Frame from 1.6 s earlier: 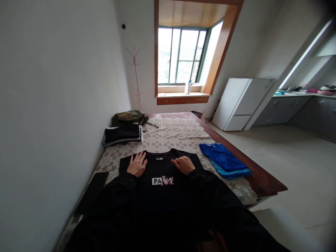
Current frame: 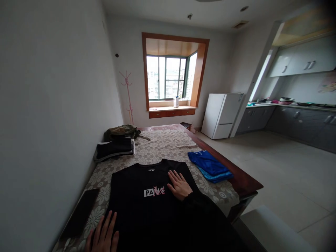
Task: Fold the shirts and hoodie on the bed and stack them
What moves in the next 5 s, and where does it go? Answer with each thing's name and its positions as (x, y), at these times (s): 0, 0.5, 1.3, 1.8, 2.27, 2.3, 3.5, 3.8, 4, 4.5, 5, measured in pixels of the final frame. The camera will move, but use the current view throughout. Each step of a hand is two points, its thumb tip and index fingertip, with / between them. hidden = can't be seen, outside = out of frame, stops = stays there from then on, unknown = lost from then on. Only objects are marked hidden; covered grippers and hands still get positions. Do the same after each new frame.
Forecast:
black T-shirt with chest logo: (153, 207) (154, 213) stops
right hand: (167, 184)/(167, 173) (219, 212)/(216, 209) (209, 201)/(207, 199) (209, 201)/(207, 198) (211, 200)/(207, 197) (211, 200)/(206, 197) (206, 200)/(194, 190) (205, 201)/(187, 190) (208, 202)/(187, 189) (207, 205)/(188, 188) (199, 197)/(185, 184)

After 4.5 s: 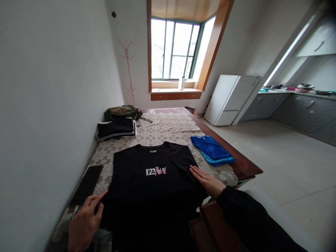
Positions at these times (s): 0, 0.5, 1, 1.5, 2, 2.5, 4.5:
left hand: (99, 201)/(106, 190) (99, 199)/(107, 187) (128, 168)/(123, 160) (128, 168)/(121, 159) (127, 166)/(120, 157) (128, 164)/(121, 155) (106, 239)/(113, 238)
right hand: (207, 185)/(190, 169) (199, 178)/(187, 166) (179, 160)/(181, 151) (182, 160)/(183, 151) (182, 159)/(183, 151) (181, 157)/(182, 149) (204, 218)/(198, 215)

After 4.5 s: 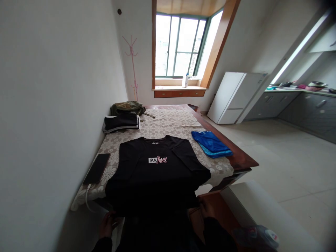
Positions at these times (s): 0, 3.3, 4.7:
black T-shirt with chest logo: (157, 175) (160, 168) (157, 161)
left hand: (113, 214)/(120, 214) (82, 176)/(84, 175) (124, 138)/(123, 138)
right hand: (200, 204)/(196, 202) (239, 164)/(235, 164) (188, 136)/(189, 135)

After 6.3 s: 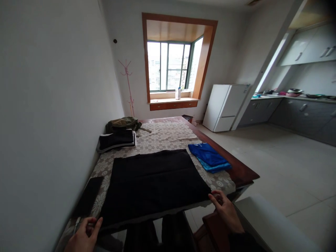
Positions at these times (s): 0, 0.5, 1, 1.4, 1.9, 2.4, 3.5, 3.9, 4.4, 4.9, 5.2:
black T-shirt with chest logo: (154, 185) (155, 185) (154, 184) (154, 184) (154, 184) (154, 184) (154, 184) (154, 184) (155, 184) (153, 174) (154, 162)
left hand: (100, 223)/(96, 229) (101, 223)/(98, 224) (144, 197)/(148, 188) (133, 199)/(131, 185) (152, 193)/(156, 180) (123, 197)/(126, 188) (151, 166)/(152, 158) (118, 169)/(117, 162) (106, 225)/(112, 205) (99, 195)/(101, 194) (115, 156)/(115, 157)
right hand: (210, 196)/(211, 196) (212, 196)/(215, 196) (163, 195)/(156, 186) (180, 189)/(176, 176) (154, 195)/(150, 181) (187, 182)/(186, 173) (153, 162)/(153, 155) (181, 156)/(181, 150) (212, 200)/(202, 186) (205, 169)/(201, 172) (186, 146)/(186, 148)

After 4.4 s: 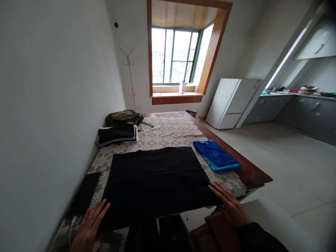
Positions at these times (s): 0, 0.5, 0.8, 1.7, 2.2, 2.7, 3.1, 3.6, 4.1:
black T-shirt with chest logo: (157, 183) (156, 173) (156, 159) (154, 162) (155, 162) (155, 162) (154, 164) stops
left hand: (103, 227)/(109, 206) (95, 196)/(97, 193) (114, 152)/(114, 153) (119, 152)/(114, 152) (118, 164)/(110, 156) (114, 167)/(114, 157) (141, 164)/(143, 159) (154, 163)/(154, 154) (154, 163)/(154, 154)
right hand: (219, 203)/(209, 188) (214, 170)/(209, 172) (192, 144)/(191, 145) (188, 147)/(190, 147) (192, 154)/(195, 149) (195, 157)/(191, 155) (171, 160)/(168, 155) (157, 162)/(156, 153) (157, 162)/(157, 154)

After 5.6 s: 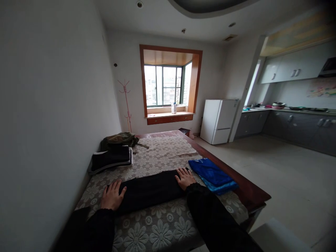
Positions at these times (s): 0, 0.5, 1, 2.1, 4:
left hand: (124, 188)/(122, 182) (123, 189)/(120, 182) (123, 190)/(120, 182) (153, 170)/(153, 181) (155, 175)/(152, 187)
right hand: (176, 177)/(176, 170) (176, 177)/(177, 170) (176, 178)/(177, 170) (150, 176)/(152, 184) (147, 180)/(154, 187)

